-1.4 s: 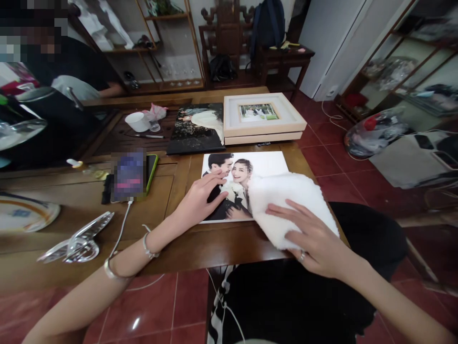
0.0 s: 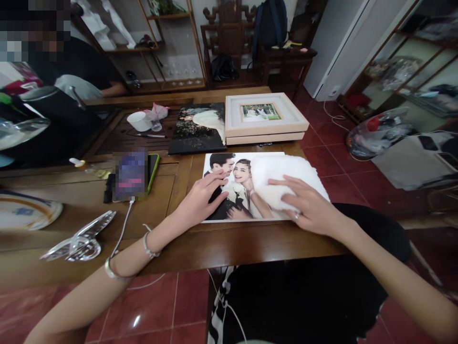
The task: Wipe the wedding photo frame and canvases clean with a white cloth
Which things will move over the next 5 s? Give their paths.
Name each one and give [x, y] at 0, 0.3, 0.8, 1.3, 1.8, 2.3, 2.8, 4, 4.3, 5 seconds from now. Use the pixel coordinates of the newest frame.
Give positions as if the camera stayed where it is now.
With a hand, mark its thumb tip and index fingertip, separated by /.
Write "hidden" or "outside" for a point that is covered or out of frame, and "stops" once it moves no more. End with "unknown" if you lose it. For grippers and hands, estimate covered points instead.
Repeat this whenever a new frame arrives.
white cloth: [288, 184] [288, 221] [276, 164] [278, 174] [279, 212] [272, 154] [278, 193] [270, 169] [276, 209] [263, 166]
right hand: [283, 207]/[280, 210] [293, 258]/[288, 265] [269, 185]/[263, 184] [271, 197]/[266, 197] [280, 248]/[273, 250] [262, 171]/[259, 171] [272, 227]/[265, 226] [261, 193]/[253, 191] [268, 246]/[260, 244] [255, 189]/[249, 189]

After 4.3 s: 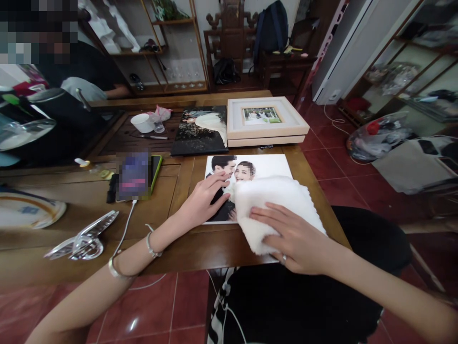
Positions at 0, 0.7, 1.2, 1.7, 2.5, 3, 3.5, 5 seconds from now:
white cloth: [277, 210] [265, 169] [265, 160] [274, 213] [262, 161] [260, 187] [262, 205] [274, 184]
left hand: [228, 194]/[232, 187] [228, 194]/[232, 185] [228, 194]/[231, 186] [228, 194]/[231, 186] [227, 194]/[233, 177] [223, 189]/[228, 173] [221, 188]/[228, 173] [226, 191]/[231, 174]
right hand: [270, 247]/[262, 245] [256, 190]/[250, 191] [253, 181]/[246, 178] [263, 248]/[256, 246] [247, 180]/[242, 179] [249, 216]/[241, 212] [254, 240]/[246, 236] [271, 207]/[263, 210]

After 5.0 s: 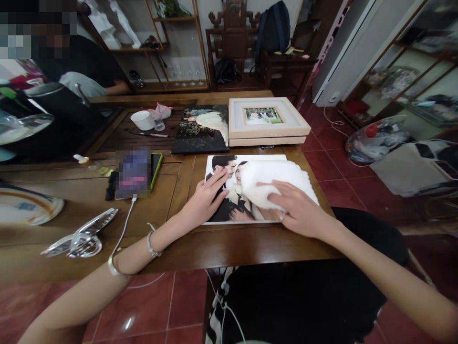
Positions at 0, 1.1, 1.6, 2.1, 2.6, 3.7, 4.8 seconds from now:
white cloth: [276, 184] [283, 157] [291, 206] [282, 171] [282, 165] [275, 157] [269, 167]
right hand: [272, 207]/[265, 210] [271, 165]/[281, 173] [289, 238]/[284, 242] [277, 190]/[277, 193] [273, 184]/[274, 188] [264, 169]/[269, 174] [262, 184]/[265, 186]

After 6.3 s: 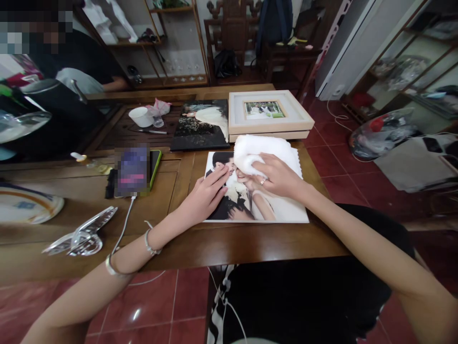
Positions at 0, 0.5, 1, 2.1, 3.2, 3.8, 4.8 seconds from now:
white cloth: [266, 156] [270, 189] [273, 206] [264, 212] [262, 154] [281, 162] [280, 192]
right hand: [254, 175]/[249, 176] [263, 220]/[254, 220] [266, 238]/[257, 239] [262, 255]/[254, 256] [244, 163]/[255, 171] [260, 182]/[255, 180] [249, 232]/[250, 212]

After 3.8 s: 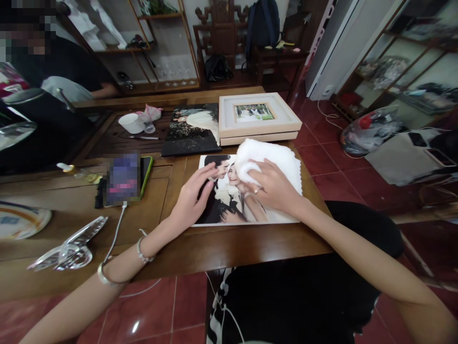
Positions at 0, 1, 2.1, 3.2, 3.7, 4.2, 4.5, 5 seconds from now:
white cloth: [268, 163] [269, 193] [358, 191] hidden [285, 176] [286, 178] [286, 178] [284, 174]
white wedding portrait canvas with stand: [245, 188] [238, 194] [270, 130] [245, 190] [240, 192] stops
left hand: [212, 182]/[221, 172] [201, 175]/[204, 165] [196, 172]/[188, 153] [197, 172]/[202, 175] [197, 172]/[200, 176] [212, 186]/[197, 167] [214, 192]/[199, 168] [216, 193]/[213, 175]
right hand: [250, 184]/[245, 183] [240, 234]/[240, 214] [285, 179]/[305, 186] unknown

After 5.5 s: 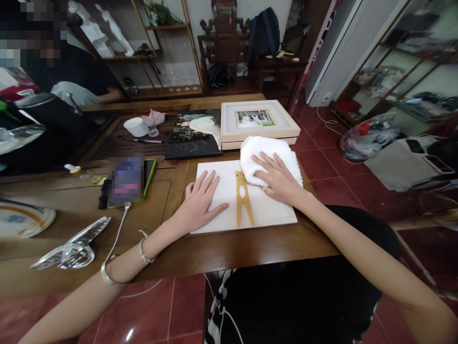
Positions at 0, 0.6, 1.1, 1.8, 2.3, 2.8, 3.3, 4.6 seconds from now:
white cloth: [270, 161] [288, 220] [268, 161] [282, 217] [265, 163] [271, 198] [266, 182] [247, 168]
left hand: [226, 203]/[222, 176] [220, 197]/[220, 178] [219, 196]/[218, 178] [219, 195]/[218, 177] [220, 195]/[222, 177] [219, 195]/[220, 178] [213, 191]/[218, 176] [212, 191]/[216, 175]
right hand: [265, 182]/[252, 177] [292, 250]/[278, 254] [263, 182]/[252, 175] [291, 248]/[274, 250] [258, 181]/[245, 174] [268, 228]/[254, 228] [264, 207]/[251, 203] [244, 190]/[227, 182]

